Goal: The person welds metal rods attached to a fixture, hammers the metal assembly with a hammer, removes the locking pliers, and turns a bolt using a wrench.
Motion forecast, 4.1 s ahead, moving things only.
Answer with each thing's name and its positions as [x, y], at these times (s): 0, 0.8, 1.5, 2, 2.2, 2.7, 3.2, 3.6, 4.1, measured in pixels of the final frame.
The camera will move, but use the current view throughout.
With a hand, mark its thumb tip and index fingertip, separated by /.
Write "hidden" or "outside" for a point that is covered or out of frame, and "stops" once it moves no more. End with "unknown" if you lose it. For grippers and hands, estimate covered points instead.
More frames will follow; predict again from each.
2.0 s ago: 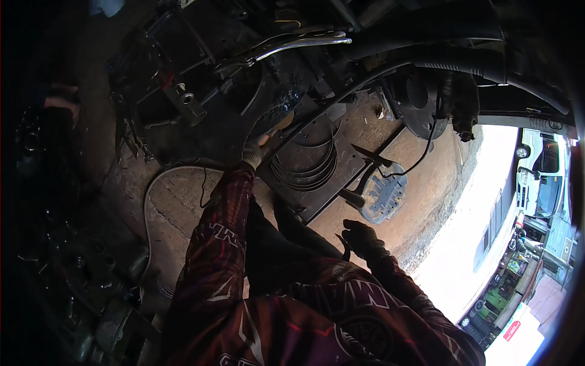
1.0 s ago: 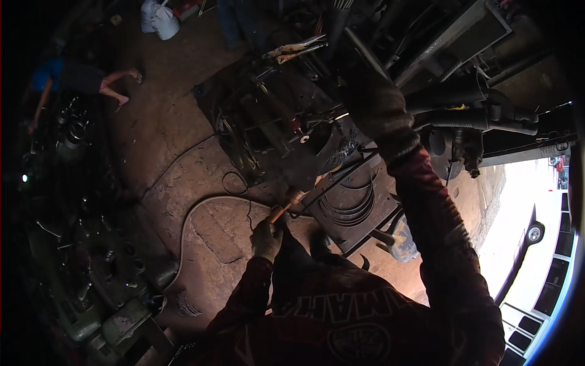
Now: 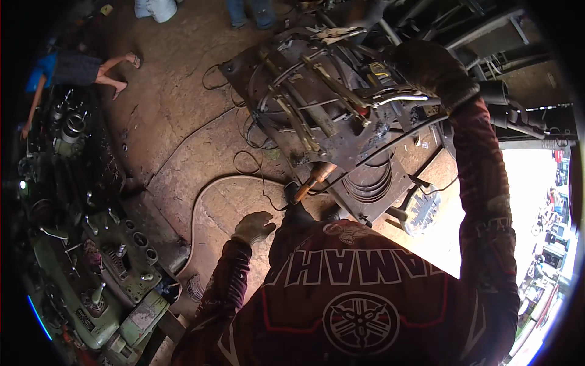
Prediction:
metal ball-peen hammer: hidden [419, 208] [348, 160] [322, 142] [325, 149] [327, 147] [320, 138] stops
left hand: [273, 225]/[269, 215] [410, 224]/[412, 210] [309, 107]/[302, 49] [291, 105]/[306, 59] [289, 102]/[303, 69] [292, 102]/[302, 76] [289, 106]/[300, 73] [294, 103]/[305, 70] [284, 105]/[302, 62]
right hand: [391, 58]/[394, 57] [436, 233]/[429, 189] [342, 188]/[336, 172] [323, 165]/[314, 153] [320, 169]/[315, 151] [322, 165]/[311, 153] [315, 162]/[310, 150] stops

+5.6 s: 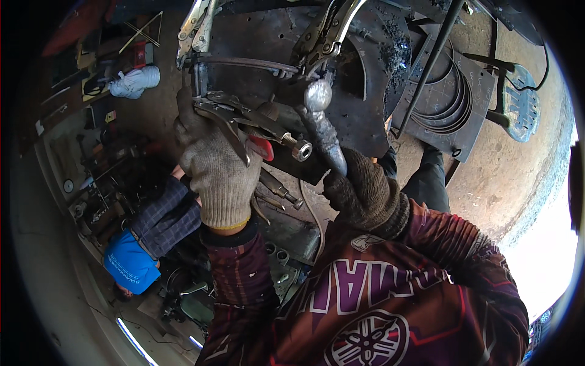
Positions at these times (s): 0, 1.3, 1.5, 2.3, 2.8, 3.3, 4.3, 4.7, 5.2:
metal ball-peen hammer: [323, 131] [330, 108] [327, 105] [349, 116] [319, 117] [317, 119] [454, 119] [423, 143] [322, 157]
left hand: [258, 122]/[215, 92] [216, 152]/[184, 124] [240, 139]/[193, 111] [270, 112]/[191, 94] [268, 113]/[189, 90] [272, 116]/[195, 102] [254, 107]/[208, 99] [245, 122]/[205, 99] [251, 110]/[198, 104]
right hand: [328, 178]/[323, 153] [326, 159]/[324, 142] [325, 155]/[324, 135] [347, 169]/[337, 154] [320, 169]/[320, 151] [318, 171]/[316, 148] [450, 148]/[455, 143] [439, 172]/[436, 147] [372, 188]/[361, 156]

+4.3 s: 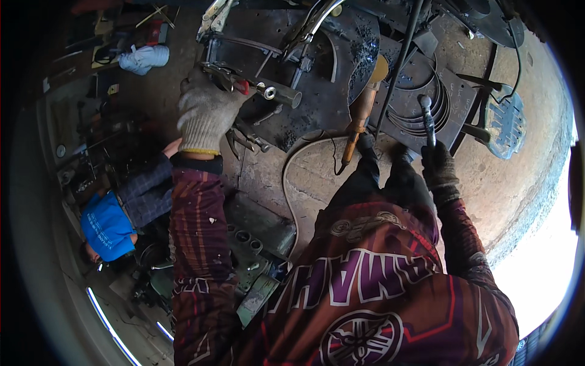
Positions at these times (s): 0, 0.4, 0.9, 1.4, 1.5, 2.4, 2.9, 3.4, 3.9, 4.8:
metal ball-peen hammer: [429, 122] [394, 137] [295, 130] [340, 132] [374, 134] [428, 129] [432, 133] stops
left hand: [247, 83]/[212, 72] [238, 94]/[209, 72] [244, 83]/[203, 75] [253, 80]/[207, 70] [253, 81]/[206, 72] [239, 86]/[207, 74] [243, 85]/[201, 66] [252, 84]/[197, 65] [251, 73]/[202, 60] [251, 79]/[196, 64]
right hand: [422, 148]/[429, 145] [407, 164]/[406, 142] [336, 161]/[329, 132] [358, 165]/[359, 139] [380, 170]/[382, 144] [437, 145]/[442, 133] [449, 80]/[462, 62] [377, 46]/[374, 26] [288, 107]/[291, 93] unknown

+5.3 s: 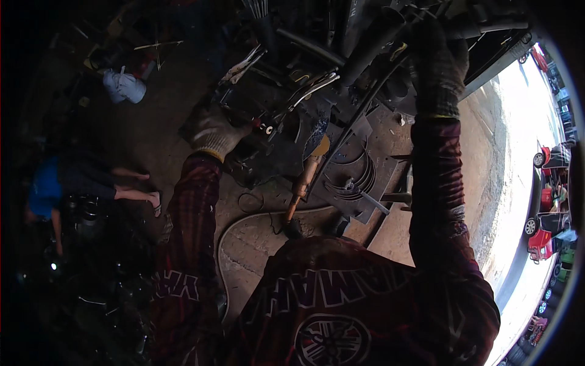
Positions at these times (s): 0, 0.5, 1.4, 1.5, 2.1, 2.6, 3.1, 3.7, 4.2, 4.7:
welding electrode holder with rod: [448, 29] [416, 196] [346, 178] [343, 177] [340, 176] [341, 177] [340, 178] [333, 180] [335, 179] [387, 186]
left hand: [247, 126]/[209, 101] [246, 126]/[210, 104] [246, 129]/[207, 108] [243, 130]/[205, 109] [245, 134]/[205, 111] [244, 131]/[204, 109] [246, 128]/[204, 112] [244, 131]/[202, 111] [247, 131]/[209, 110] [244, 128]/[206, 106]
right hand: [426, 24]/[431, 16] [387, 196]/[385, 181] [345, 193]/[340, 187] [344, 193]/[340, 186] [335, 196]/[337, 184] [336, 199]/[337, 184] [334, 200]/[337, 184] [329, 203]/[339, 183] [333, 203]/[341, 183] [373, 211]/[384, 195]

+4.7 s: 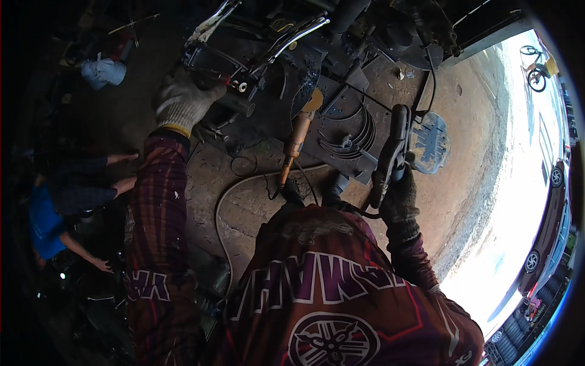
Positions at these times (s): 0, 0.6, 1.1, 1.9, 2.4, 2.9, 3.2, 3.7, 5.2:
welding electrode holder with rod: [393, 146] [384, 139] [411, 164] [338, 137] [336, 136] [336, 136] [335, 136] [341, 135] [340, 135]
left hand: [221, 87]/[177, 70] [227, 86]/[189, 69] [226, 88]/[180, 68] [225, 88]/[180, 72] [227, 88]/[177, 68] [224, 89]/[180, 68] [217, 87]/[178, 65] [223, 84]/[183, 62] [216, 90]/[178, 75]
right hand: [376, 173]/[388, 156] [373, 165]/[374, 157] [397, 167]/[388, 154] [326, 169]/[335, 144] [341, 150]/[330, 144] [342, 148]/[333, 143] [336, 153]/[333, 143] [331, 154]/[331, 145] [331, 157]/[335, 143]

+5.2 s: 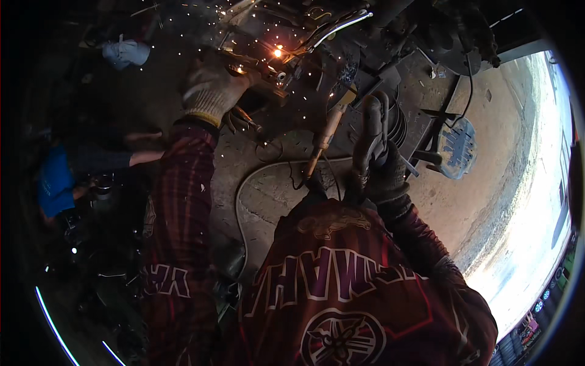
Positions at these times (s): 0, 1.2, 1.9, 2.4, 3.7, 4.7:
welding electrode holder with rod: [373, 133] [366, 131] [453, 148] hidden outside outside
left hand: [248, 76]/[208, 58] [254, 80]/[217, 55] [258, 74]/[208, 47] [257, 70]/[219, 48] [258, 70]/[213, 49] [271, 223]/[268, 222]
right hand: [363, 154]/[368, 140] [355, 158]/[366, 138] [424, 159]/[428, 126] unknown

